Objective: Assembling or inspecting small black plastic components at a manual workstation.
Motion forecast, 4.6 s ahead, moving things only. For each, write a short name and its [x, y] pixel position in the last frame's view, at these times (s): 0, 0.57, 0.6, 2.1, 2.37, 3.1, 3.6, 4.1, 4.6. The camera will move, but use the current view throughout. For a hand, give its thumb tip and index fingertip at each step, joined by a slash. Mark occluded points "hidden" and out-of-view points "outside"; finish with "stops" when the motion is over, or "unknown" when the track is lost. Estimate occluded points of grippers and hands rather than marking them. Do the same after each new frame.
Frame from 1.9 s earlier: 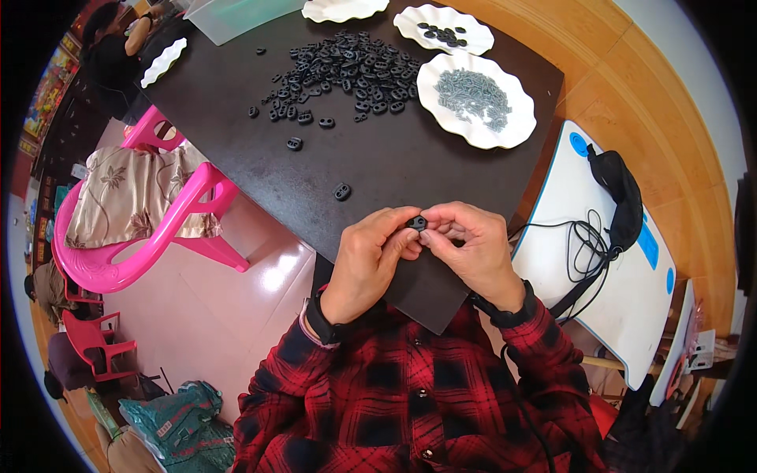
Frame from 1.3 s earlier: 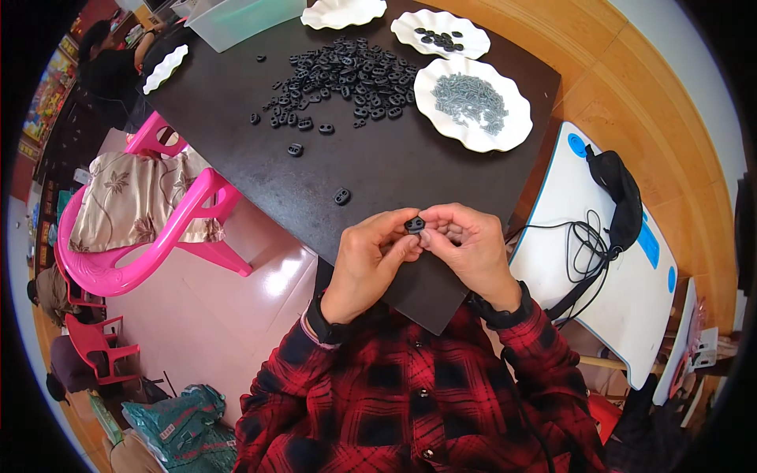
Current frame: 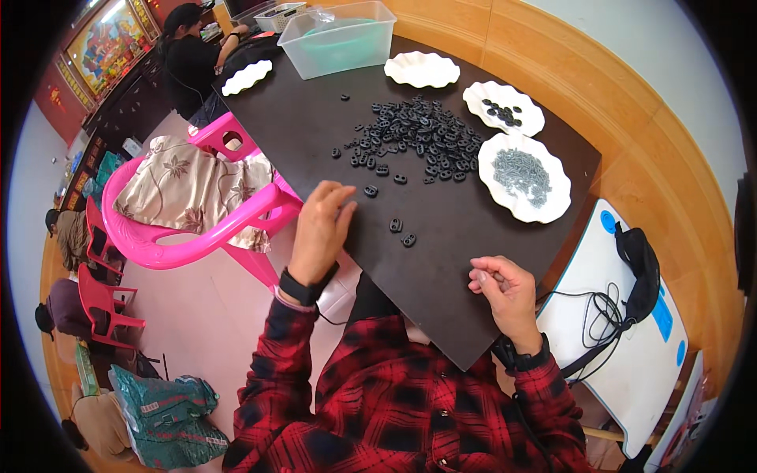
black plastic cord lock piece: [371, 190] [353, 189] [353, 190] [398, 227] [408, 272] [451, 270] [461, 281] [480, 281] [481, 289]
left hand: [355, 208]/[356, 192] [355, 194]/[352, 191] [355, 190]/[352, 187] [397, 224]/[400, 222] [403, 270]/[409, 264] [442, 267]/[449, 256] [454, 276]/[457, 251] [466, 279]/[473, 275] [472, 288]/[476, 283]
right hand: [481, 273]/[474, 263] [479, 277]/[473, 267] [479, 276]/[472, 267] [477, 278]/[470, 269] [479, 333]/[464, 321] [471, 283]/[465, 265] [474, 283]/[471, 271] [492, 280]/[488, 274] [487, 292]/[485, 285]

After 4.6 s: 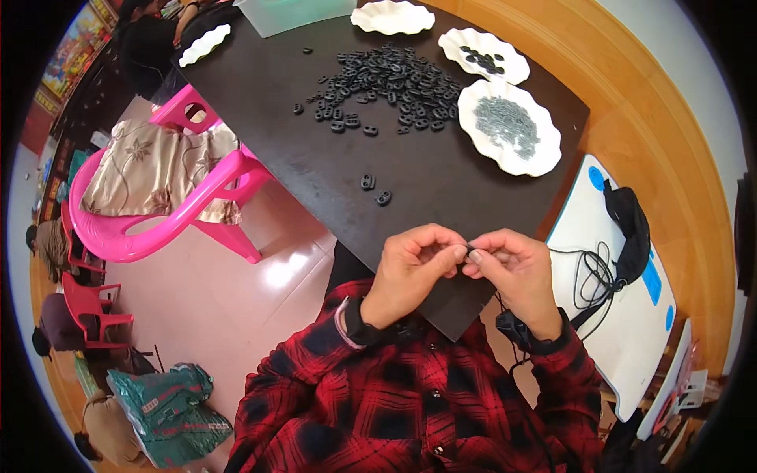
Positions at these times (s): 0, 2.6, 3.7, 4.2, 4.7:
black plastic cord lock piece: [468, 250] [446, 247] [430, 220] [427, 216] [433, 217]
left hand: [457, 250]/[463, 244] [441, 249]/[445, 249] [422, 221]/[432, 218] stops
right hand: [475, 253]/[472, 246] [503, 140]/[505, 137] [506, 136]/[510, 134] [511, 127]/[511, 123] [515, 133]/[512, 129]

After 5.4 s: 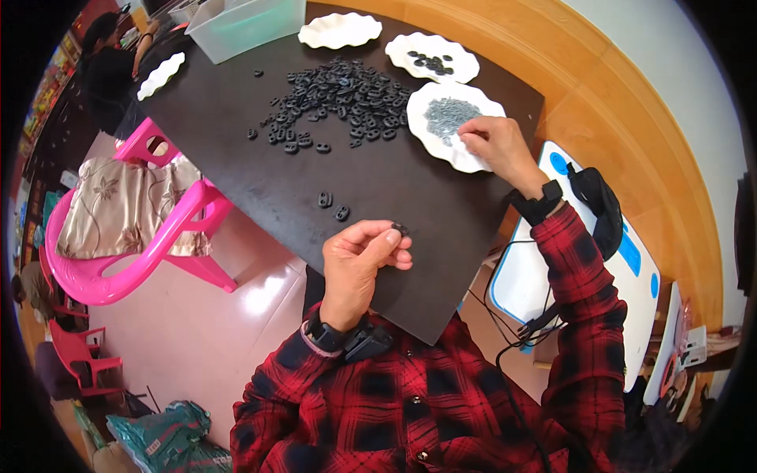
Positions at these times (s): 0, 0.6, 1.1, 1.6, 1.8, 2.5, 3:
right hand: [465, 137]/[464, 137] [470, 134]/[468, 133] [470, 138]/[466, 134] [470, 139]/[470, 137] [470, 142]/[467, 140] [492, 133]/[487, 127] [480, 151]/[480, 146]

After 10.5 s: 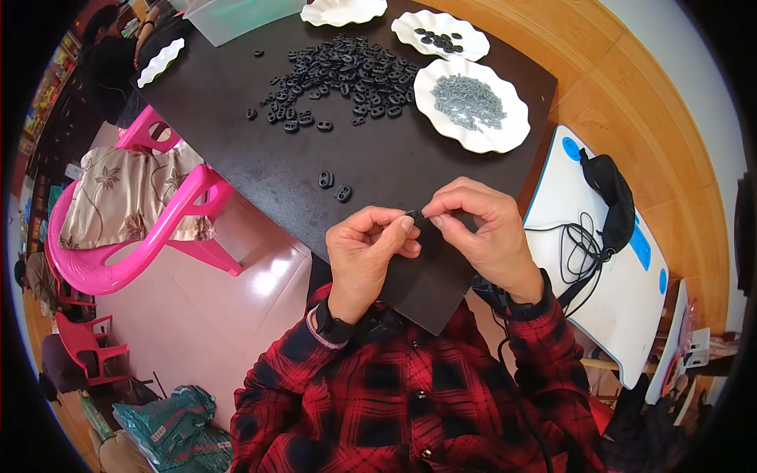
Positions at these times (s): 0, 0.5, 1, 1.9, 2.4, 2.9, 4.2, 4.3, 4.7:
left hand: [403, 218]/[408, 216] [404, 217]/[409, 215] [407, 215]/[412, 213] [415, 218]/[419, 218] [412, 218]/[417, 216] [412, 216]/[418, 213] [420, 219]/[422, 214] [421, 221]/[423, 210] [406, 224]/[410, 212]
right hand: [442, 218]/[439, 209] [436, 213]/[435, 192] [438, 208]/[437, 190] [436, 211]/[436, 202] [438, 212]/[437, 203] [438, 212]/[434, 204] [438, 216]/[433, 206] [442, 219]/[436, 209] [429, 215]/[422, 201]

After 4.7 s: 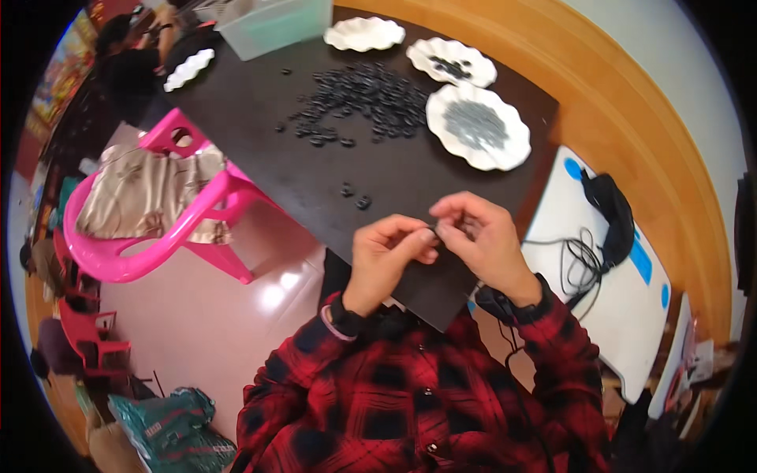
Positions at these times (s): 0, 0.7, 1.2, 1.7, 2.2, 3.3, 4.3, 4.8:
black plastic cord lock piece: [432, 232] [438, 237] [445, 235] [384, 240] [332, 231] [375, 205] stops
tiny metal spring: hidden [446, 234] [451, 234] [394, 238] [338, 228] [385, 200] [384, 205] [380, 206]
small black plastic plunger: [377, 138] [377, 138] [377, 138] [377, 138] [377, 138] [411, 187] [382, 144] [382, 144]
black oval cord lock housing: [421, 135] [421, 135] [421, 135] [421, 135] [421, 135] [421, 135] [404, 133] [437, 213]
left hand: [427, 233]/[431, 224] [427, 230]/[434, 235] [435, 233]/[441, 236] [376, 238]/[381, 235] [324, 235]/[330, 231] [365, 209]/[378, 205] [366, 211]/[377, 208] [364, 210]/[374, 211]
right hand: [447, 226]/[441, 214] [459, 237]/[459, 234] [461, 238]/[462, 236] [461, 216]/[452, 201] [406, 143]/[398, 133] [423, 180]/[419, 186] [413, 140]/[410, 133] [452, 220]/[443, 209]

